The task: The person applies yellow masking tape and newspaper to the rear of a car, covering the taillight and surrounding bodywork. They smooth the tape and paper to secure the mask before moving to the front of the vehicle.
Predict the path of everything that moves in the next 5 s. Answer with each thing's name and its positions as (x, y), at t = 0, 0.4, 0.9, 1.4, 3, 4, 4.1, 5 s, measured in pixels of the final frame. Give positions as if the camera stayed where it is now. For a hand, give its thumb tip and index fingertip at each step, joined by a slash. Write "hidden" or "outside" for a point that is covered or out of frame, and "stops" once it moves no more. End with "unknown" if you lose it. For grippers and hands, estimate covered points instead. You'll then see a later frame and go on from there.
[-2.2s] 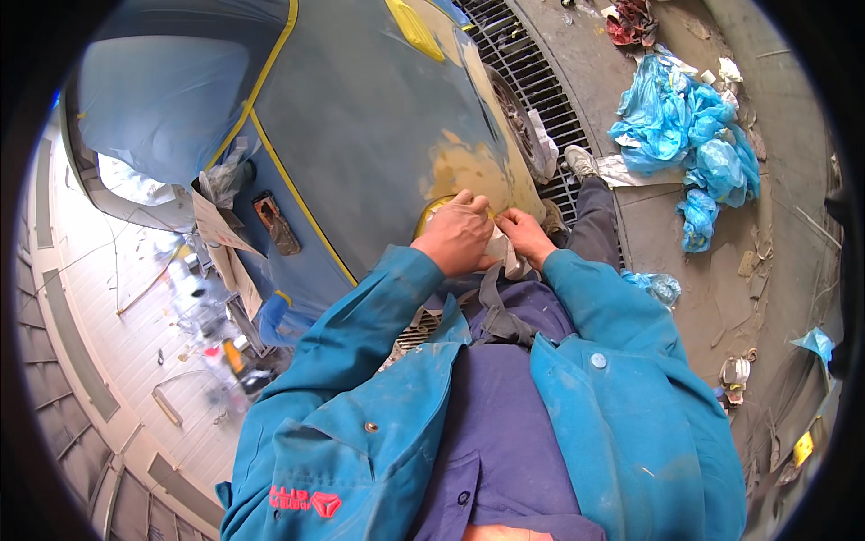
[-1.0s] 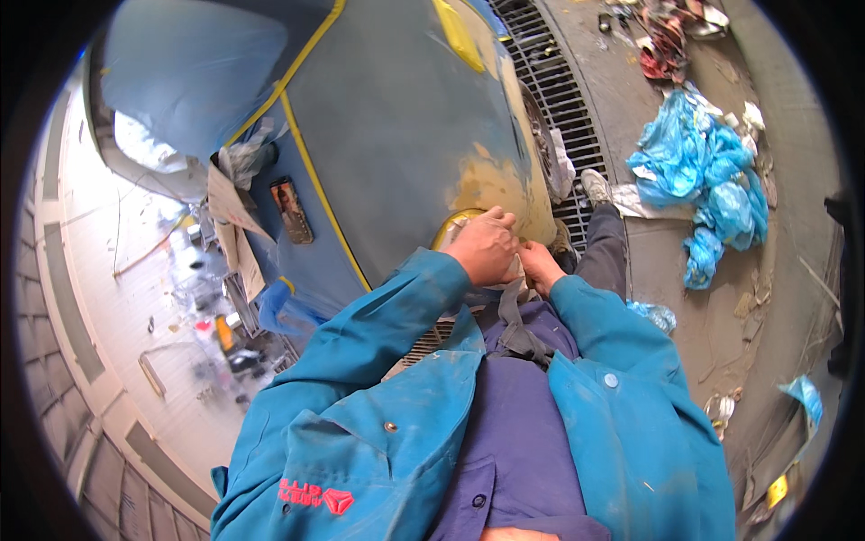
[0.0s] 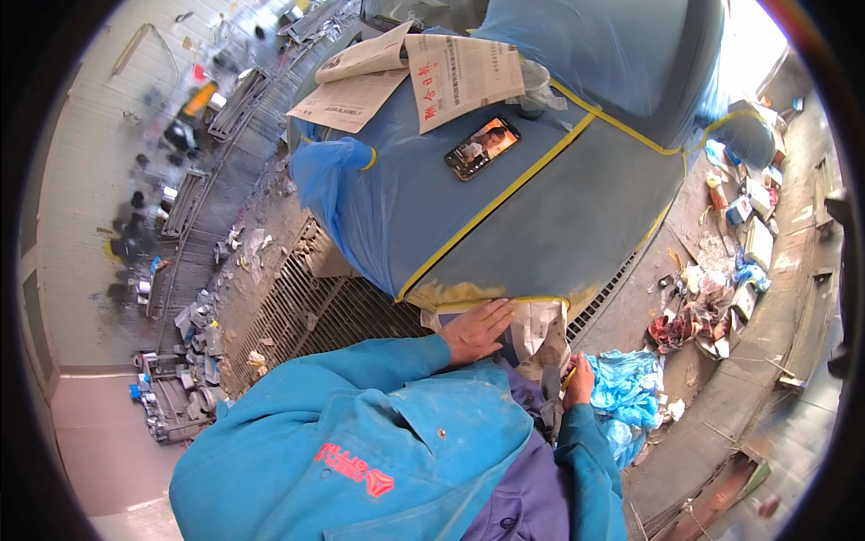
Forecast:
blue and white newspaper sheet: (530, 333) (513, 338) (516, 341) (520, 339) (519, 318) (459, 366) (459, 359) (485, 298)
roll of yellow masking tape: (569, 377) (569, 387) hidden hidden hidden (468, 350) (468, 344) (471, 327)
left hand: (498, 348)/(513, 313) (462, 348)/(469, 314) (457, 348)/(459, 314) (463, 338)/(448, 306) (495, 324)/(505, 313) (428, 409)/(422, 389) (429, 403)/(428, 392) (475, 325)/(486, 323)
right hand: (580, 352)/(568, 357) (585, 362)/(570, 368) (587, 376)/(572, 381) (582, 370)/(574, 375) (510, 375)/(509, 359) (473, 342)/(461, 333) (471, 335)/(460, 327) (469, 304)/(462, 308)

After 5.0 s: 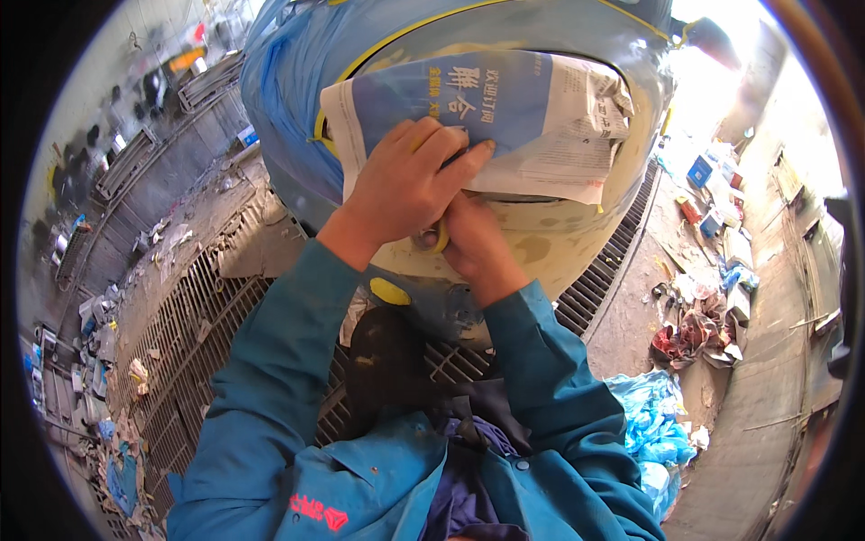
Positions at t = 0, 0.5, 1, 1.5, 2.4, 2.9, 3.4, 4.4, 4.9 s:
blue and white newspaper sheet: (480, 119) (479, 123) (470, 124) (480, 140) (483, 136) stops
roll of yellow masking tape: (437, 237) (612, 252) (580, 165) (581, 153) (584, 160) (584, 160) (581, 161) (576, 181) (469, 241)
left hand: (457, 175)/(485, 148) (438, 178)/(456, 166) (440, 196)/(452, 177) (456, 224)/(473, 206) (438, 215)/(454, 200) (437, 219)/(444, 209) (418, 201)/(433, 192) (439, 183)/(417, 183) (423, 216)/(438, 196)
right hand: (439, 175)/(424, 190) (555, 271)/(561, 245) (518, 190)/(514, 150) (524, 175)/(515, 140) (514, 177)/(521, 166) (517, 178)/(522, 171) (509, 180)/(517, 172) (505, 210)/(509, 199) (437, 294)/(447, 290)

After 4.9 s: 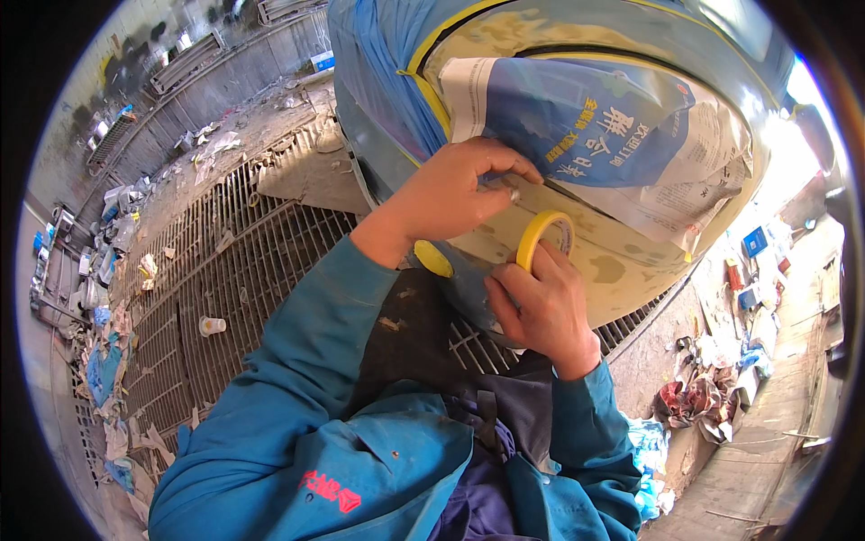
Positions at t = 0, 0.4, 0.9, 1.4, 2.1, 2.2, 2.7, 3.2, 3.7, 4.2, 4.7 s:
roll of yellow masking tape: (546, 239) (538, 238) (535, 236) (534, 233) (533, 231) (533, 230) (535, 229) (535, 228) (534, 228) (536, 227) (557, 257)
left hand: (507, 196)/(528, 180) (502, 231)/(520, 210) (505, 231)/(513, 220) (506, 228)/(509, 219) (505, 223)/(510, 214) (504, 222)/(509, 214) (506, 221)/(508, 211) (503, 218)/(505, 211) (504, 224)/(500, 212) (506, 216)/(503, 205) (515, 199)/(511, 191)
right hand: (493, 284)/(506, 283) (485, 280)/(491, 276) (485, 267)/(486, 264) (486, 264)/(486, 261) (484, 258)/(489, 260) (484, 257)/(488, 259) (485, 255)/(488, 255) (486, 253)/(486, 248) (487, 257)/(485, 245) (486, 258)/(492, 258) (539, 249)/(547, 231)

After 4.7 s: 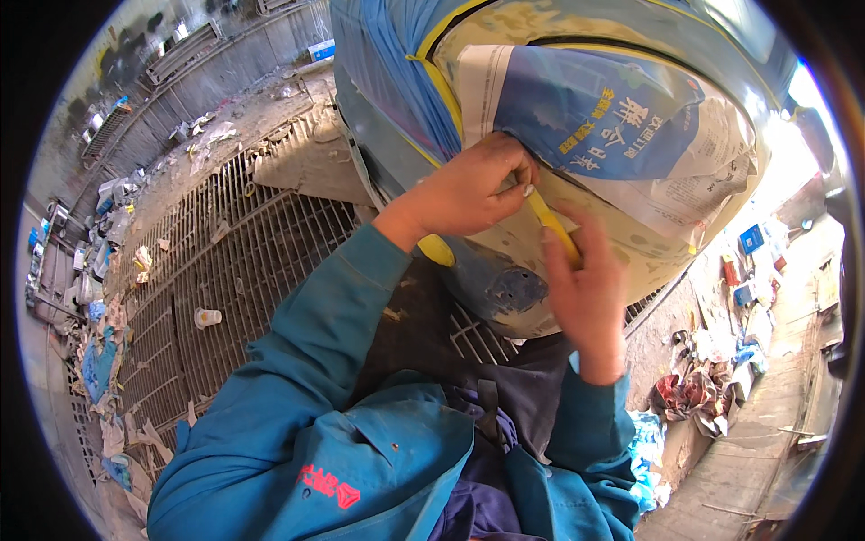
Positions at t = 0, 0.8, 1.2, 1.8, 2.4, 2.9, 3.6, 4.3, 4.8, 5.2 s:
blue and white newspaper sheet: (608, 122) (608, 122) (605, 120) (605, 123) (593, 120) (615, 120) (645, 91) stops
roll of yellow masking tape: (565, 246) (633, 229) (633, 230) (631, 229) (641, 251) (664, 268) (667, 260) stops
left hand: (522, 188)/(518, 179) (529, 171)/(524, 160) (528, 169)/(524, 159) (548, 190)/(545, 186) (588, 194)/(580, 191) (634, 227)/(651, 224) (654, 210)/(666, 208) (648, 207)/(659, 219) (652, 208)/(658, 214) (659, 211)/(668, 216)
right hand: (547, 238)/(555, 220) (612, 208)/(636, 228) (613, 204)/(635, 223) (611, 200)/(631, 222) (625, 235)/(642, 250) (652, 253)/(666, 280) (656, 244)/(670, 266) stops

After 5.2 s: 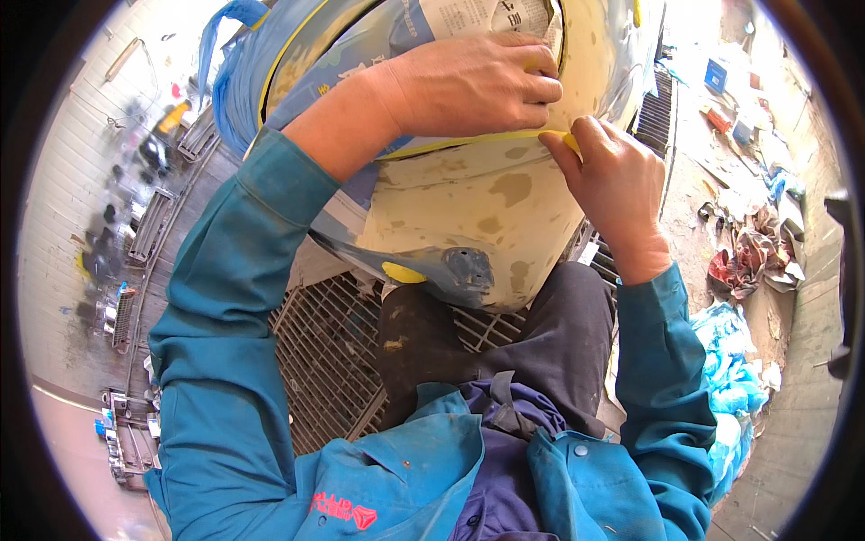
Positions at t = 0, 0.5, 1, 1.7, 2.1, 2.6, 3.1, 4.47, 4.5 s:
blue and white newspaper sheet: (403, 38) (405, 36) (399, 59) (401, 77) (401, 78) (401, 77) (404, 80) (408, 92) (408, 92)
roll of yellow masking tape: (572, 142) (570, 130) (564, 121) (581, 125) (589, 91) (582, 83) (592, 106) (543, 239) (536, 238)
left hand: (516, 112)/(531, 108) (508, 114)/(521, 108) (510, 115)/(528, 101) (509, 117)/(508, 114) (514, 117)/(509, 118) (539, 94)/(536, 94) (552, 87)/(543, 88) (445, 198)/(427, 175) (451, 205)/(439, 182)
right hand: (546, 138)/(581, 145) (543, 126)/(582, 132) (540, 118)/(579, 122) (556, 123)/(598, 124) (570, 94)/(607, 93) (564, 84)/(599, 83) (575, 89)/(596, 114) (520, 223)/(531, 229) (514, 224)/(525, 227)

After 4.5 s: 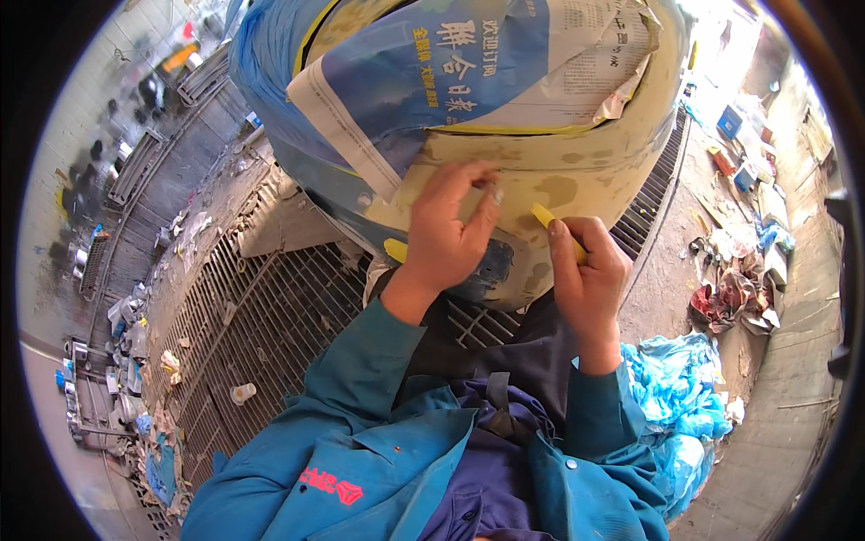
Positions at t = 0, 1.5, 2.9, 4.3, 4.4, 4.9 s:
blue and white newspaper sheet: (476, 68) (483, 63) (487, 64) (478, 67) (477, 60) (447, 58)
roll of yellow masking tape: (573, 245) (549, 144) hidden (514, 230) (517, 210) (417, 100)
left hand: (492, 194)/(485, 168) (441, 143)/(437, 141) (486, 144)/(474, 157) (419, 162)/(392, 138) (434, 167)/(401, 139) (529, 165)/(464, 96)
right hand: (555, 226)/(563, 231) (521, 140)/(565, 152) (514, 136)/(529, 161) (502, 204)/(503, 162) (506, 188)/(505, 125) (386, 93)/(329, 36)

